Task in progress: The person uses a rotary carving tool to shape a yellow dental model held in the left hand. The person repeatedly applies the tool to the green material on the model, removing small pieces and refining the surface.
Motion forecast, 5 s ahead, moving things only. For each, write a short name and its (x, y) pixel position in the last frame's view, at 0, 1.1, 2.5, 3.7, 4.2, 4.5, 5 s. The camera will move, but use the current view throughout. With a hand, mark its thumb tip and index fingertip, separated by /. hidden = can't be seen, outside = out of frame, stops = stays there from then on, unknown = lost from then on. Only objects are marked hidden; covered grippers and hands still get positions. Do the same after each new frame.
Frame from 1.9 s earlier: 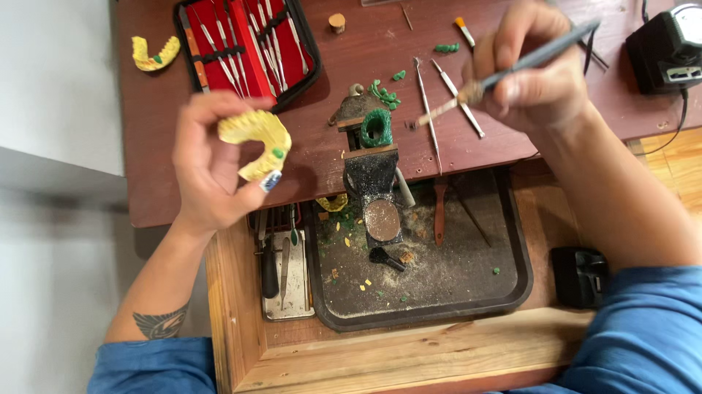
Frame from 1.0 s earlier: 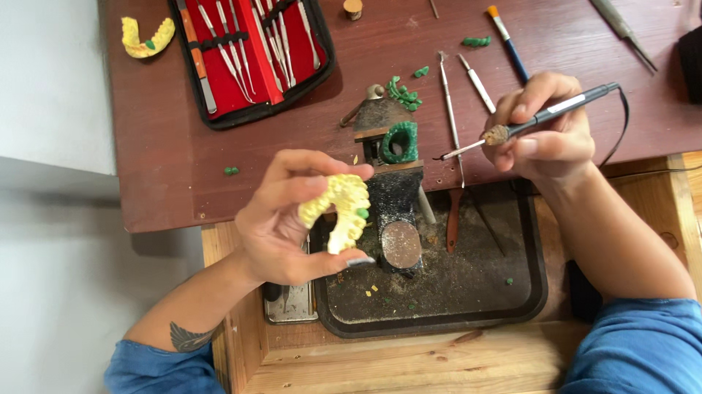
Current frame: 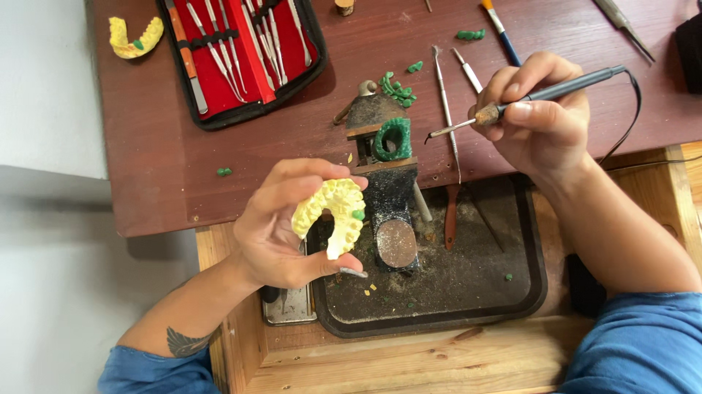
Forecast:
yellow dental arch model with green wax: (338, 208) (328, 144) (334, 98) (324, 47) (317, 27) (315, 20) (311, 10)
corded dark gray wax carving pen: (529, 102) (492, 81) (473, 42) (456, 8) outside outside outside
left hand: (354, 269)/(306, 186) (332, 163)/(323, 107) (343, 104)/(343, 74) (329, 56)/(327, 26) (323, 40)/(320, 6) (319, 28)/(319, 2) (318, 23)/outside
right hand: (510, 114)/(512, 99) (473, 94)/(472, 82) (455, 50)/(456, 42) (442, 15)/(444, 11) outside outside outside

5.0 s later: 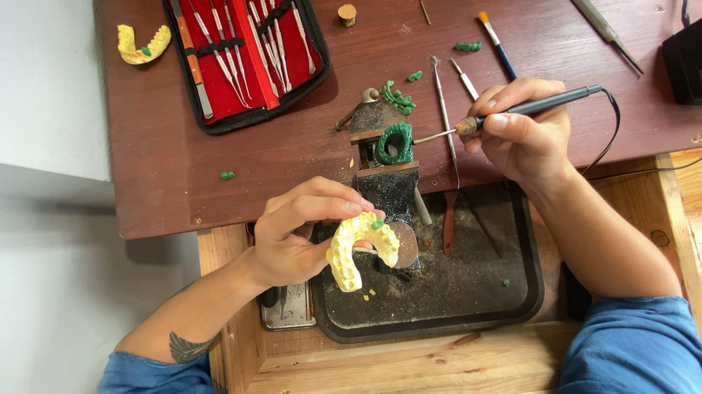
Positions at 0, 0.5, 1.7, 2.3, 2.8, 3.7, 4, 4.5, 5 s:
yellow dental arch model with green wax: (356, 238) (340, 214) (284, 152) (280, 128) (277, 114) (274, 97) (272, 90) (267, 81) (268, 76)
corded dark gray wax carving pen: (511, 114) (500, 101) (438, 117) (429, 104) (421, 96) (413, 83) (406, 80) (396, 75) (397, 76)
left hand: (369, 246)/(355, 214) (352, 225)/(337, 191) (299, 163)/(288, 127) (292, 140)/(286, 103) (290, 126)/(284, 90) (287, 111)/(279, 76) (285, 107)/(273, 69) (277, 99)/(265, 61) (279, 95)/(269, 57)
right hand: (489, 124)/(490, 113) (484, 111)/(480, 103) (401, 135)/(404, 127) (396, 120)/(399, 113) (389, 110)/(394, 105) (385, 96)/(390, 92) (380, 92)/(385, 88) (370, 86)/(375, 81) (371, 87)/(378, 81)

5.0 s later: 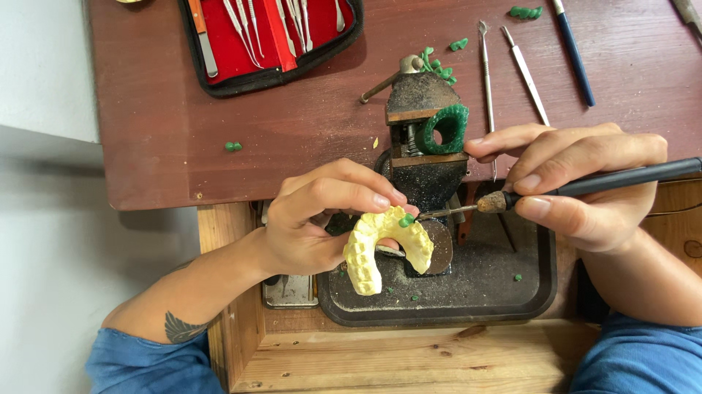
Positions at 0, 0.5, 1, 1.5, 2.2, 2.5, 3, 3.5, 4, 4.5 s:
yellow dental arch model with green wax: (382, 230) (376, 218) (380, 208) (386, 198) (372, 189) (377, 196) (387, 200) (392, 203) stops
corded dark gray wax carving pen: (571, 189) (564, 183) (591, 143) (587, 128) (590, 120) (589, 125) (600, 132) stops
left hand: (396, 248)/(385, 208) (390, 237)/(379, 197) (388, 218)/(391, 188) (395, 207)/(404, 173) (379, 197)/(392, 163) (385, 203)/(397, 169) (401, 200)/(414, 174) (406, 208)/(413, 178) stops
right hand: (523, 204)/(527, 190) (520, 196)/(519, 182) (580, 154)/(576, 141) (578, 144)/(580, 119) (570, 132)/(576, 113) (568, 137)/(578, 117) (577, 142)/(582, 127) stops

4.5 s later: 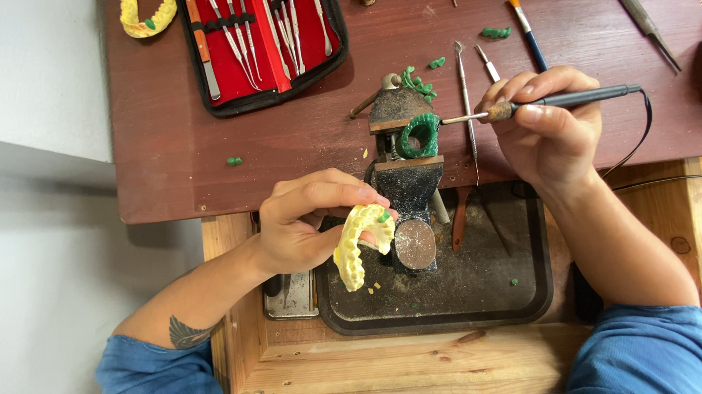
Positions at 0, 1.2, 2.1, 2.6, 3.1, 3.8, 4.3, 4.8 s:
yellow dental arch model with green wax: (360, 233) (359, 234) (356, 224) (356, 221) stops
corded dark gray wax carving pen: (542, 104) (548, 106) (530, 187) (531, 186) stops
left hand: (369, 233)/(370, 201) (373, 238)/(363, 203) (376, 234)/(374, 192) (376, 232)/(377, 186) stops
right hand: (523, 117)/(526, 101) (528, 118)/(531, 101) (490, 206)/(495, 188) (486, 206)/(492, 189) (483, 206)/(489, 189) (485, 204)/(489, 187) stops

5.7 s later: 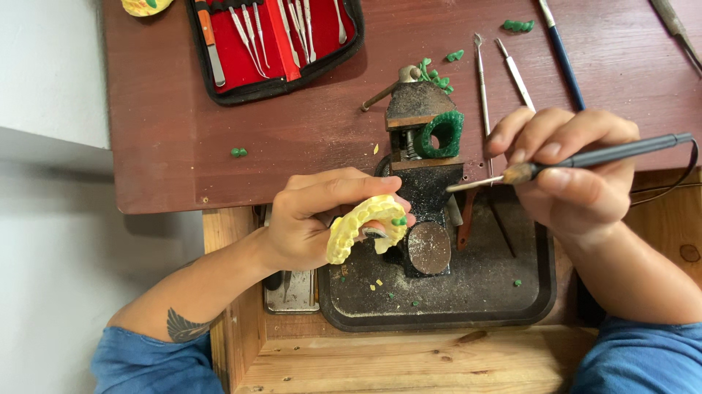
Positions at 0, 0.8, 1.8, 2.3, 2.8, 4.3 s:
yellow dental arch model with green wax: (363, 218) (362, 229) (365, 234) (367, 235) (366, 237) (371, 243)
corded dark gray wax carving pen: (573, 162) (565, 110) (565, 110) (565, 110) (565, 110) (545, 200)
left hand: (380, 227)/(392, 182) (374, 222)/(388, 190) (383, 233)/(386, 199) (384, 235)/(387, 201) (388, 240)/(386, 204) (391, 242)/(380, 218)
right hand: (544, 178)/(545, 160) (551, 119)/(553, 106) (550, 121)/(553, 106) (551, 120)/(553, 107) (549, 120)/(552, 107) (502, 217)/(509, 198)

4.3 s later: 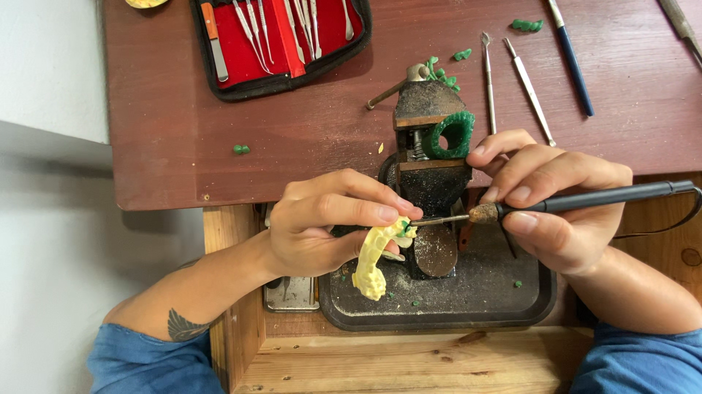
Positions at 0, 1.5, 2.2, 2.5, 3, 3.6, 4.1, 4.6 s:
yellow dental arch model with green wax: (378, 245) (377, 246) (373, 244) (373, 245) (373, 246) (375, 246) (377, 258) (386, 265)
corded dark gray wax carving pen: (555, 205) (555, 202) (555, 199) (553, 201) (552, 200) (551, 199) (576, 186) (598, 116)
left hand: (398, 244)/(389, 220) (395, 248)/(389, 220) (380, 233)/(393, 219) (383, 232)/(392, 222) (385, 230)/(392, 220) (386, 232)/(395, 222) (384, 243)/(391, 238) (378, 248)/(380, 258)
right hand: (511, 220)/(518, 201) (511, 219)/(518, 199) (519, 215)/(520, 198) (512, 219)/(517, 199) (509, 218)/(513, 201) (508, 216)/(513, 200) (544, 201)/(545, 183) (580, 126)/(584, 111)

